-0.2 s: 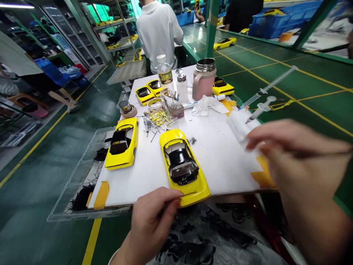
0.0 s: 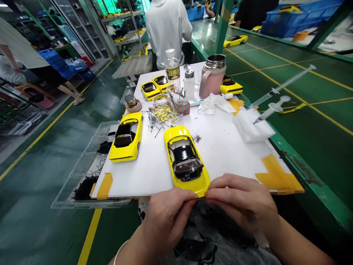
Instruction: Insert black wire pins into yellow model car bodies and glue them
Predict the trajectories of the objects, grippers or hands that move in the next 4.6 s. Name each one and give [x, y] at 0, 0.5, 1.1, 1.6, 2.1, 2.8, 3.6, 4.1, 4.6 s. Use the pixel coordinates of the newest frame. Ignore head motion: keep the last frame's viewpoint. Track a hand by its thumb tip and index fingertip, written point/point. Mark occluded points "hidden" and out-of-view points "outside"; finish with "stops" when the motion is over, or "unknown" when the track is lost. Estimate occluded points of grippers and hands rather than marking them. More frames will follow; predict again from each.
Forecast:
metal tweezers: [251, 225] [223, 193] [216, 191] [222, 189] [219, 192] [268, 149] [217, 133] [216, 137] [216, 137]
thin black wire pin: [201, 197] [195, 177] [194, 173] [193, 174] [192, 175] hidden hidden hidden hidden
left hand: [192, 202]/[200, 201] [166, 178]/[166, 175] [171, 175]/[165, 159] [179, 177]/[174, 151] [180, 178]/[173, 152] [181, 173]/[170, 152] [173, 173]/[169, 161] stops
right hand: [211, 200]/[204, 200] [204, 175]/[203, 178] [200, 175]/[199, 176] [206, 172]/[202, 170] [205, 178]/[200, 174] [247, 141]/[232, 149] [201, 140]/[203, 140] stops

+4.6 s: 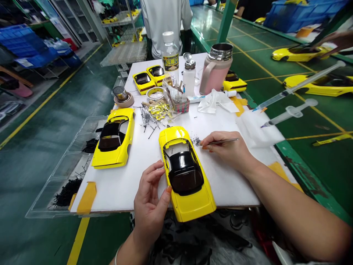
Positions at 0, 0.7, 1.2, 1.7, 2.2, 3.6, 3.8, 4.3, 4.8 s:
metal tweezers: [220, 142] [212, 142] [204, 139] [203, 140] [217, 146] [202, 143] [212, 139] [234, 149] [231, 151]
left hand: [168, 186]/[165, 172] [169, 186]/[167, 172] [169, 186]/[167, 172] [169, 186]/[167, 173] [170, 186]/[168, 173] [169, 188]/[169, 176] [169, 189]/[168, 178] [169, 189]/[170, 179] [170, 189]/[171, 180]
right hand: [204, 146]/[202, 146] [206, 160]/[205, 159] [202, 157]/[202, 158] [202, 157]/[202, 159] [212, 161]/[209, 162] [197, 160]/[199, 158] [198, 159]/[204, 156] [214, 151]/[216, 154] [210, 154]/[213, 157]

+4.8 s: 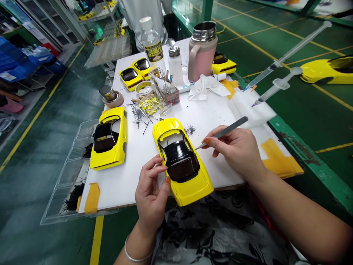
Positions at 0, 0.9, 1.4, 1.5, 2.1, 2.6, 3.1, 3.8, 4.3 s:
metal tweezers: [222, 133] [222, 134] [225, 134] [225, 134] [224, 136] [224, 137] [225, 134] [214, 159] [213, 162]
right hand: [201, 139]/[206, 142] [199, 139]/[205, 143] [204, 137]/[208, 141] [204, 137]/[208, 142] [202, 139]/[206, 144] [203, 139]/[206, 144] [209, 133]/[212, 139] [207, 155]/[197, 149] [208, 158]/[197, 153]

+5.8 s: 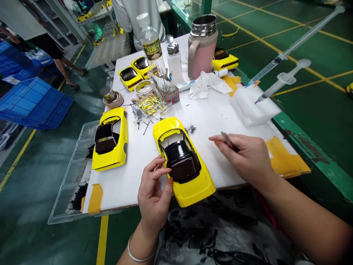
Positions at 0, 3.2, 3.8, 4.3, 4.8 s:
yellow model car body: [183, 160] [164, 166] [181, 163] stops
metal tweezers: [229, 143] outside [218, 164] [218, 163] [246, 65]
white tissue: [208, 85] [213, 46] [207, 155] [207, 154] [234, 64]
left hand: [169, 180]/[170, 172] [160, 186]/[168, 186] [168, 182]/[173, 179] stops
right hand: [219, 140]/[210, 140] [204, 31]/[193, 36] [214, 160]/[195, 154] [215, 162]/[196, 152] [227, 71]/[218, 59]

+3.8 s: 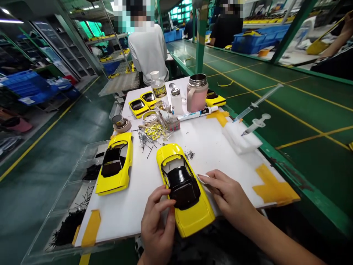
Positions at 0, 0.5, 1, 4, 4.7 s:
yellow model car body: [183, 188] [185, 187] [184, 188] [351, 130] [351, 130]
metal tweezers: [216, 189] [216, 189] [228, 113] hidden [240, 172]
white tissue: [205, 181] [205, 180] [218, 118] [172, 164] [162, 169]
left hand: [169, 208]/[175, 205] [170, 208]/[176, 205] [169, 208]/[175, 205] [170, 157]/[171, 147] [153, 156]/[154, 149]
right hand: [212, 186]/[195, 179] [213, 187]/[195, 177] [216, 115]/[209, 107] unknown

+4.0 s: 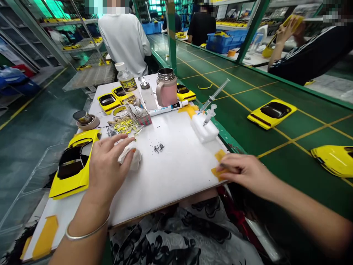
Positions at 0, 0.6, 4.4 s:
white tissue: [131, 155] [128, 158] [2, 195]
left hand: [134, 150]/[135, 140] [114, 150]/[115, 143] outside

